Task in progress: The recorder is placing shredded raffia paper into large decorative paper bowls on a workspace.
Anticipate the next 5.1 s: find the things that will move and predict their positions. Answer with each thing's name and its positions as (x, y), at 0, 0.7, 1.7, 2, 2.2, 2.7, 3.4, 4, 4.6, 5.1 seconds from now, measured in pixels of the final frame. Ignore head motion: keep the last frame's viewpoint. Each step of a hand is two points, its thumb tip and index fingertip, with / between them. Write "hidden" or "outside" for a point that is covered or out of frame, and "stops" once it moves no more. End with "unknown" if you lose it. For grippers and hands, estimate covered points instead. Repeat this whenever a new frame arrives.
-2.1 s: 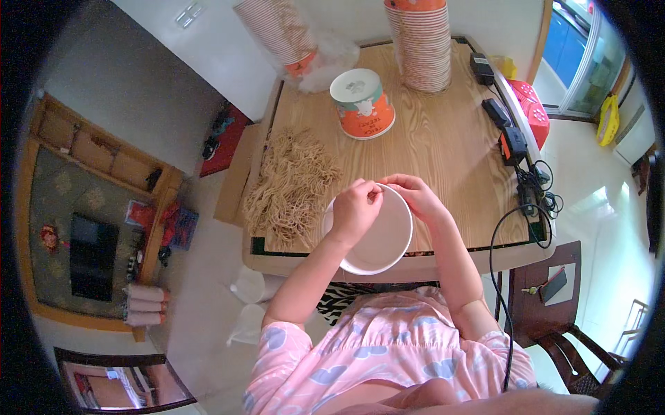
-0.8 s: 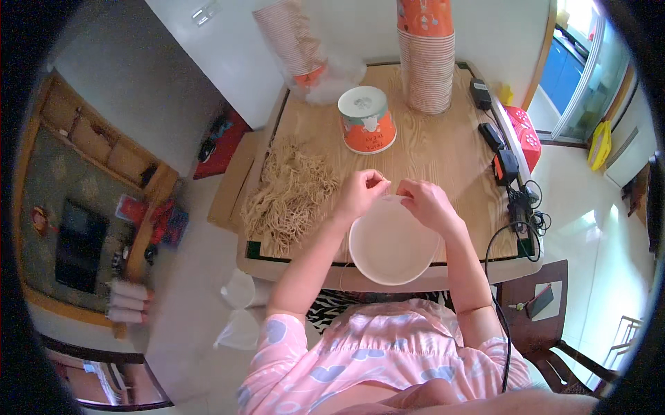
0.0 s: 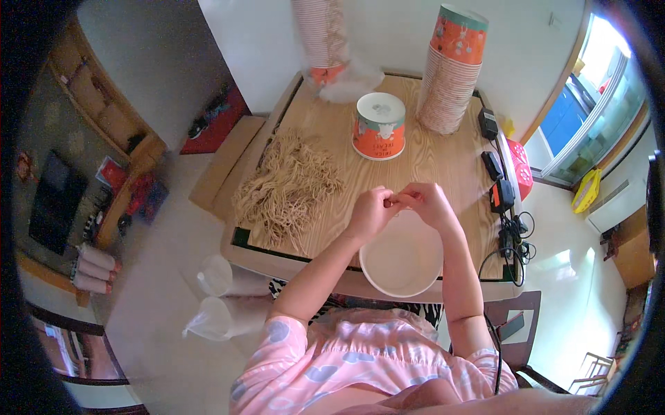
strand of tan paper twine: (393, 201) (401, 201) (405, 202) (403, 205) (402, 204) (401, 213) (403, 212) (399, 210) (397, 208) (394, 206)
left hand: (403, 206)/(392, 205) (399, 210)/(391, 210) (399, 211)/(390, 210) (399, 211)/(390, 211) (400, 211)/(391, 211) (397, 215)/(386, 211) (396, 216)/(397, 210) (396, 201)/(398, 204) (397, 197)/(398, 204) (390, 197)/(393, 202)
right hand: (400, 198)/(402, 197) (403, 187)/(411, 201) (411, 194)/(415, 200) (410, 190)/(415, 201) (404, 194)/(410, 202) (406, 206)/(407, 207) stops

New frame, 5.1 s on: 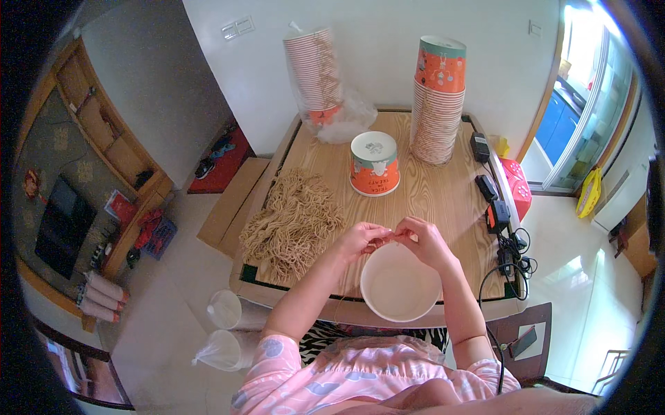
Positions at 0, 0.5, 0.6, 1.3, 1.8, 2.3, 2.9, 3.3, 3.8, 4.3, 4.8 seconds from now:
orange paper bucket with white interior: (400, 282) (401, 281) (401, 281) (401, 282) (400, 282) (401, 305) (394, 333) stops
strand of tan paper twine: (391, 238) (394, 237) (394, 237) (391, 235) (391, 236) (394, 259) (391, 291) (392, 289) (391, 286) stops
left hand: (386, 230)/(391, 234) (389, 236)/(391, 234) (389, 234)/(392, 233) (386, 227)/(388, 228) (387, 230)/(386, 228) (389, 264)/(392, 254) (388, 295)/(391, 277) (388, 292)/(386, 284) (388, 290)/(386, 282) (386, 287)/(385, 284) (378, 283)/(376, 283)
right hand: (398, 238)/(400, 234) (396, 237)/(398, 235) (396, 236)/(399, 234) (394, 241)/(397, 230) (396, 241)/(396, 230) (400, 264)/(402, 255) (399, 295)/(400, 289) (396, 287)/(394, 291) stops

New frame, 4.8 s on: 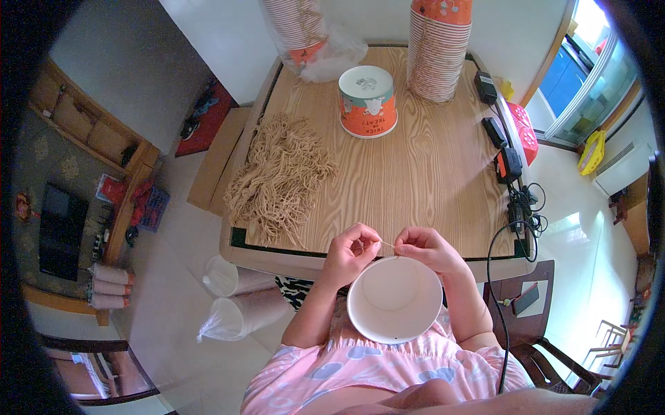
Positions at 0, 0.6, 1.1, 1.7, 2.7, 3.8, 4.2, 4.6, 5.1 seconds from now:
orange paper bucket with white interior: (395, 299) (394, 298) (393, 297) (393, 295) (397, 297) (393, 302) (395, 284) (396, 288) (390, 291)
strand of tan paper twine: (389, 245) (394, 246) (393, 245) (392, 240) (394, 233) (394, 251) (399, 267) stops
left hand: (378, 243)/(376, 243) (388, 247)/(389, 240) (387, 247)/(385, 242) (386, 238)/(387, 231) (386, 227)/(384, 225) (385, 225)/(382, 228) (388, 267)/(391, 258) (395, 257)/(393, 252) (397, 255)/(398, 252)
right hand: (399, 247)/(397, 250) (395, 246)/(396, 249) (398, 245)/(399, 247) (394, 240)/(395, 242) (397, 229)/(394, 237) (398, 257)/(399, 256) (408, 273)/(409, 267) (411, 269)/(411, 262) (411, 286)/(412, 269)

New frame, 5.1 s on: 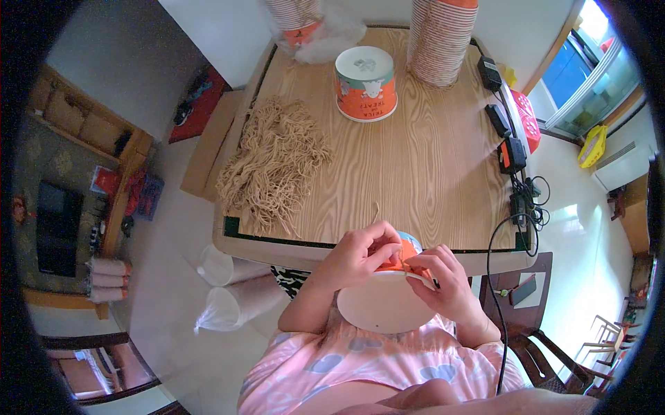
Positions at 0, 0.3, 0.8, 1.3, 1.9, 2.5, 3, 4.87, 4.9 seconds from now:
orange paper bucket with white interior: (389, 286) (388, 289) (387, 286) (385, 286) (387, 284) (389, 280) (388, 278) (377, 230) (376, 230)
strand of tan paper twine: (401, 259) (400, 259) (396, 269) (396, 270) (397, 269) (402, 272) (399, 267) (361, 182) (361, 182)
left hand: (397, 249)/(398, 246) (393, 247)/(392, 244) (386, 266)/(392, 260) (389, 265)/(395, 259) (385, 263)/(391, 255) (400, 267)/(406, 259) (389, 262)/(395, 254) (321, 225)/(315, 201) (319, 228)/(313, 205)
right hand: (411, 282)/(412, 265) (413, 281)/(410, 269) (411, 291)/(404, 276) (410, 292)/(402, 277) (408, 294)/(405, 279) (410, 294)/(406, 277) (407, 291)/(405, 278) (451, 268)/(448, 249) (451, 266)/(448, 248)

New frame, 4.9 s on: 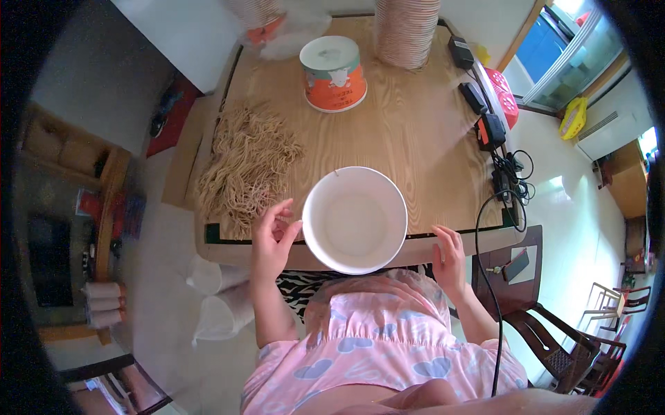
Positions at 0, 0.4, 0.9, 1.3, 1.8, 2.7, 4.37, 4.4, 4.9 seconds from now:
orange paper bucket with white interior: (354, 220) (360, 208) (371, 237) (357, 213) (366, 223) stops
strand of tan paper twine: (336, 172) (358, 176) (386, 182) (409, 187) (422, 189) (416, 209) (409, 203) stops
left hand: (299, 223)/(290, 201) (314, 217)/(306, 194) (384, 196)/(391, 191) (411, 234)/(417, 228) (424, 230)/(432, 219) (375, 201)/(394, 170) (396, 238)/(395, 222) (397, 238)/(397, 223) (398, 243)/(399, 225)
right hand: (439, 249)/(434, 231) (378, 269)/(372, 258) (444, 215)/(441, 201) (425, 195)/(410, 195) (429, 188)/(428, 183) (420, 216)/(406, 217) (395, 234)/(384, 224) stops

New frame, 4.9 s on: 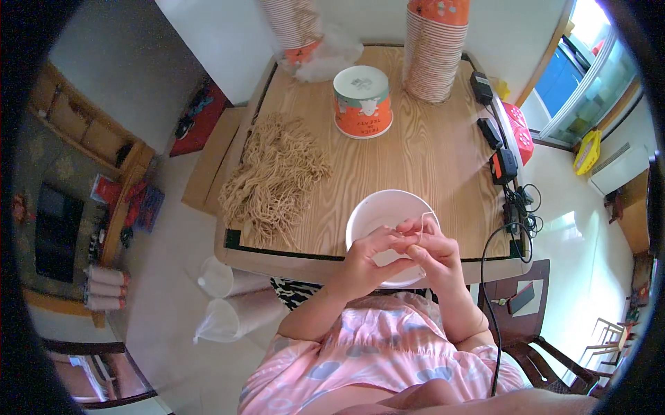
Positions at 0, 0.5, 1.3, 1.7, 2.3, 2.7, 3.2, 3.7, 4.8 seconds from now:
strand of tan paper twine: (422, 226) (402, 246) (415, 246) (398, 247) (400, 250) (405, 251) stops
left hand: (410, 263)/(412, 246) (362, 265)/(356, 263) (411, 258)/(398, 218) (391, 257)/(388, 241) (402, 258)/(401, 236) (406, 255)/(406, 253) (397, 251)/(397, 249) stops
right hand: (406, 253)/(396, 243) (451, 224)/(439, 222) (402, 257)/(396, 249) (417, 248)/(408, 241) (412, 252)/(406, 242) (411, 254)/(404, 246) (450, 233)/(440, 234) (408, 257)/(412, 248) (415, 251)/(422, 250)

